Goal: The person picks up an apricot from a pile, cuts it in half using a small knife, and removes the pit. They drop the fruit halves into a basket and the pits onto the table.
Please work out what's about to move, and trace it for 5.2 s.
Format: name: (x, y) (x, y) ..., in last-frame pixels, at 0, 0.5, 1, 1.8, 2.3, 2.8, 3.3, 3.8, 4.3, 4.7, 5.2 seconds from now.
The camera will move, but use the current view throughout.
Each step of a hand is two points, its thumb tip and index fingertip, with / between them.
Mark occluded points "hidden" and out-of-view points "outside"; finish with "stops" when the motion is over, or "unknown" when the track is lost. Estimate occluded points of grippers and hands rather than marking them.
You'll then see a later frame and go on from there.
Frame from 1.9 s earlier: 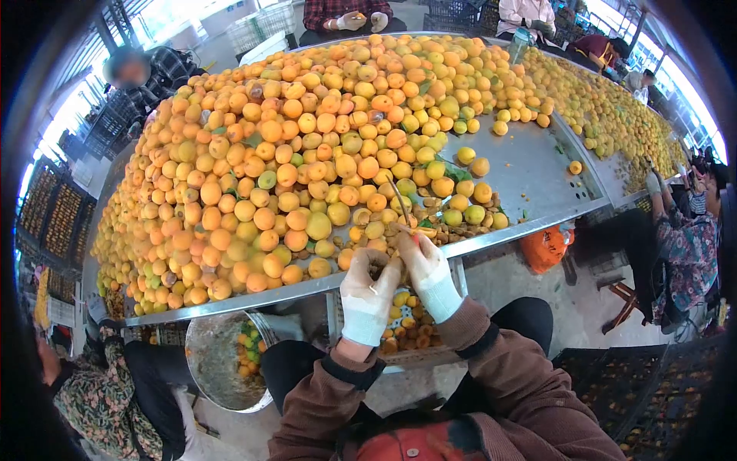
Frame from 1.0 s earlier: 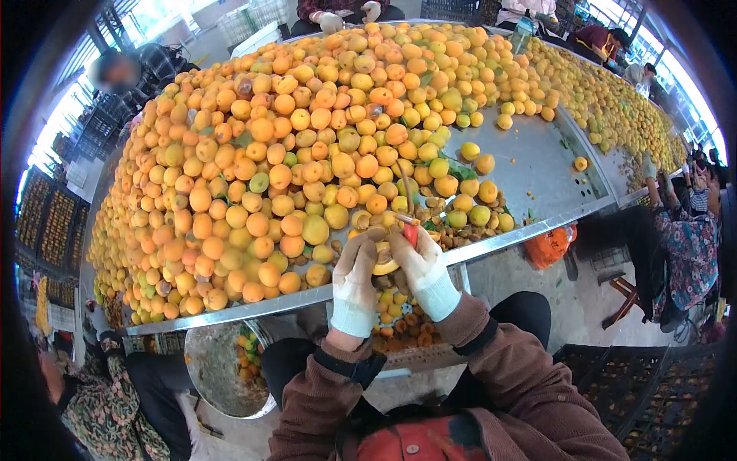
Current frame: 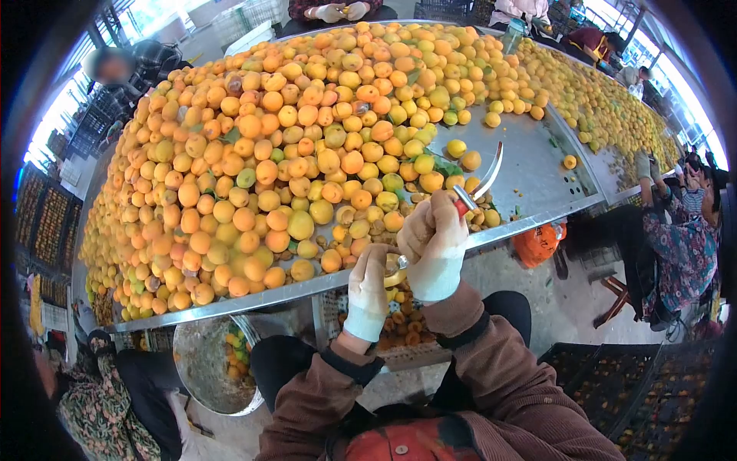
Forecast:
small curved knife with red handle: (465, 202) (449, 183) (390, 214) (296, 217) (286, 178) (282, 227) (322, 248) (348, 243) (336, 236) (328, 251) (336, 250)
yellow apricot: (393, 271) (381, 261) (398, 272) hidden hidden hidden hidden hidden hidden hidden hidden
greenish-yellow apricot: hidden hidden hidden hidden (276, 203) (251, 252) (300, 260) (325, 253) (279, 232) (290, 232) (282, 241)
left hand: (380, 254)/(392, 246) (358, 240)/(386, 248) (389, 262)/(391, 253) (310, 256)/(332, 261) (272, 245)/(287, 233) (249, 263)/(258, 231) (265, 240)/(307, 239) (312, 240)/(319, 238) (255, 237)/(278, 210) (264, 244)/(286, 206) (247, 235)/(283, 218)
right hand: (437, 195)/(439, 224) (420, 182)/(418, 211) (387, 227)/(393, 214) (295, 239)/(302, 211) (270, 216)/(289, 181) (285, 240)/(292, 240) (325, 261)/(330, 273) (347, 257)/(343, 265) (337, 248)/(338, 254) (327, 268)/(332, 270) (334, 265)/(334, 264)

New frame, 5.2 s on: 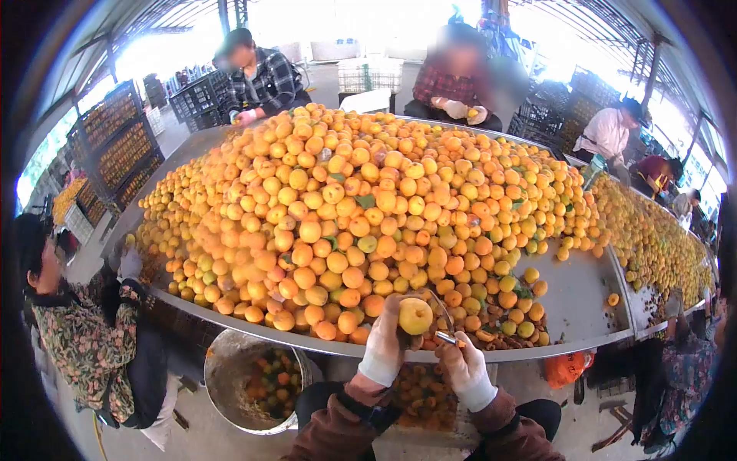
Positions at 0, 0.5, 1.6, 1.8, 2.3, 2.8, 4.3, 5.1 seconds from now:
small curved knife with red handle: (449, 335) (447, 344) (444, 358) (449, 346) (441, 333) (434, 332) (463, 317) (470, 329)
greenish-yellow apricot: (415, 316) (423, 327) (423, 345) (422, 336) (420, 308) (417, 311) (447, 343) (453, 359)
left hand: (392, 301)/(417, 298) (416, 324)/(431, 312) (435, 358)/(430, 324) (439, 351)/(427, 302) (422, 313)/(412, 291) (417, 319)/(413, 297) (442, 349)/(445, 328) (446, 345)/(453, 328)
right hand: (448, 346)/(440, 345) (444, 359)/(444, 355) (437, 373)/(430, 352) (441, 366)/(431, 350) (438, 341)/(427, 332) (429, 346)/(427, 337) (458, 326)/(456, 330) (462, 339)/(462, 345)

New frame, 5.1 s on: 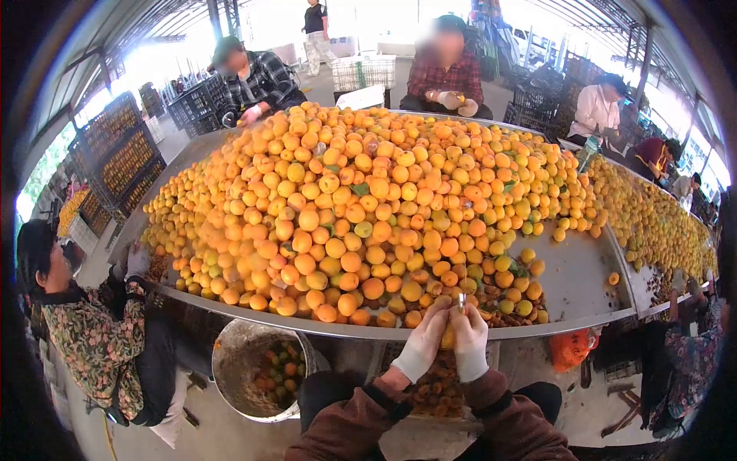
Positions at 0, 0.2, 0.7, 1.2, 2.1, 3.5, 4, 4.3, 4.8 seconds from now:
small curved knife with red handle: (462, 302) (465, 302) (445, 332) (497, 304) (446, 339) (446, 334) (442, 331) (442, 323) (432, 320)
large orange-yellow apricot: hidden hidden hidden (447, 332) (434, 315) (426, 314) (415, 314) (425, 303) (418, 303)
left hand: (440, 319)/(447, 304) (440, 329)/(444, 310) (431, 329)/(446, 326) (452, 346)/(449, 320) (415, 310)/(438, 306) (437, 331)/(395, 265) (429, 330)/(390, 267) (421, 303)/(421, 290) (406, 297)/(422, 296)
right hand: (455, 312)/(455, 318) (457, 310)/(459, 316) (443, 332)/(453, 334) (486, 314)/(484, 307) (439, 348)/(445, 341) (437, 345)/(445, 334) (436, 343)/(441, 331) (433, 335)/(437, 327) (423, 337)/(437, 323)

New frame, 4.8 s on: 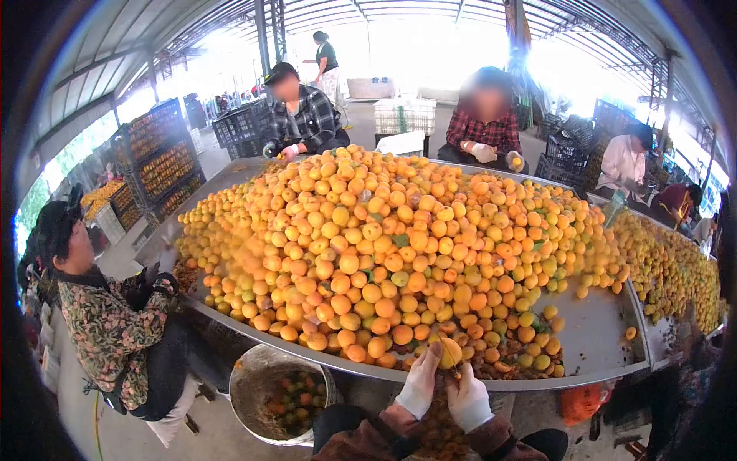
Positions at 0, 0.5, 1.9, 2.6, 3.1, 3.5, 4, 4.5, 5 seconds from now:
small curved knife with red handle: (456, 369) (479, 357) (504, 359) (537, 357) (536, 364) (538, 357) (520, 360) (526, 352) (520, 347)
large orange-yellow apricot: (447, 353) (431, 345) (464, 381) (464, 388) (477, 391) (475, 387) (473, 386) (473, 384) (469, 380)
left hand: (437, 346)/(451, 347) (422, 346)/(427, 333) (445, 360)/(465, 363) (467, 400)/(468, 367) (479, 387)/(480, 371) (476, 379)/(482, 372) (466, 369)/(473, 369) (470, 362)/(477, 364) (462, 369)/(469, 361)
right hand: (446, 384)/(460, 372) (461, 365)/(468, 366) (495, 368)/(485, 370) (532, 347)/(523, 365) (511, 352)/(510, 367) (521, 345)/(519, 361) (500, 348)/(505, 357) (526, 335)/(519, 356) (521, 333)/(514, 352)

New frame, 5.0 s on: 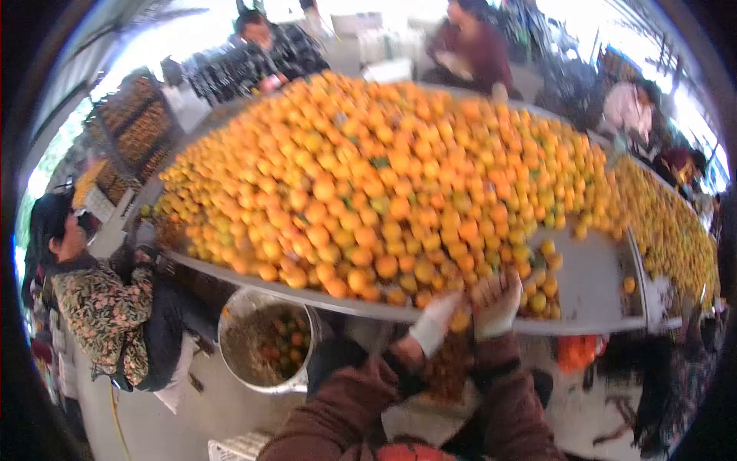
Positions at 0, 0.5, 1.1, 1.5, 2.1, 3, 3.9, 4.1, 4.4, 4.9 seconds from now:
small curved knife with red handle: (514, 284) (524, 277) (501, 302) (537, 289) (484, 300) (461, 278) (473, 302) (469, 301) (468, 297) (462, 300)
left hand: (451, 304)/(459, 295) (464, 313)/(466, 290) (466, 332)/(470, 302) (466, 327)/(461, 291) (459, 321)/(463, 309) (438, 296)/(441, 274) (451, 287)/(467, 264) (449, 286)/(465, 264) (465, 288)/(460, 260) (443, 285)/(451, 279)
right hand: (515, 268)/(507, 288) (518, 262)/(513, 286) (472, 287)/(475, 301) (523, 275)/(519, 298) (469, 302)/(485, 294) (455, 280)/(459, 270) (466, 315)/(466, 305) (460, 313)/(461, 303) (461, 308)/(466, 298) (452, 314)/(458, 302)

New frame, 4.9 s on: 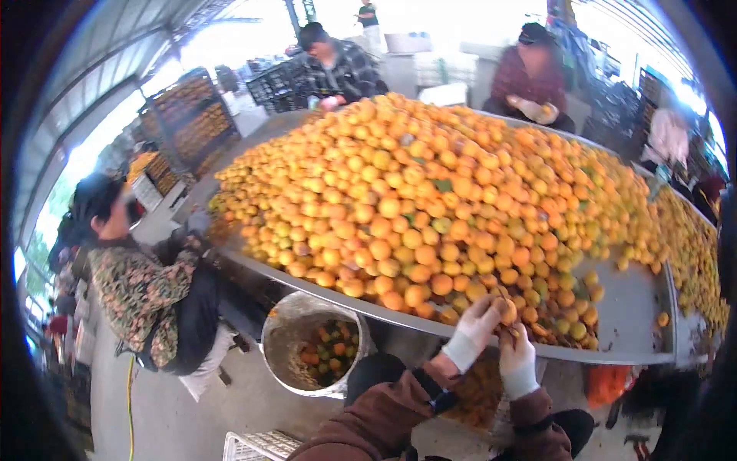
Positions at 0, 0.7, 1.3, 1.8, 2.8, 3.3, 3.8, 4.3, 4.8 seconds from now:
small curved knife with red handle: (512, 323) (506, 326) (498, 327) (527, 319) (553, 322) (545, 329) (566, 317) (590, 320) (592, 304)
small orange apricot: (504, 311) (497, 309) (478, 304) (492, 315) (521, 338) (518, 347) (519, 337) (529, 341) (527, 331)
left hand: (497, 306)/(504, 301) (501, 305)/(503, 297) (464, 294)/(493, 300) (499, 341)/(503, 321) (507, 343)/(515, 336) (517, 333)/(521, 338) (513, 325)/(521, 329) (525, 342)/(532, 332) (524, 319)/(532, 319)
right hand: (502, 336)/(509, 324) (499, 339)/(504, 327) (493, 343)/(499, 337) (515, 322)/(522, 314) (545, 327)/(536, 324) (534, 334)/(529, 334) (554, 326)/(552, 321) (580, 302)/(575, 319) (580, 291)/(576, 309)

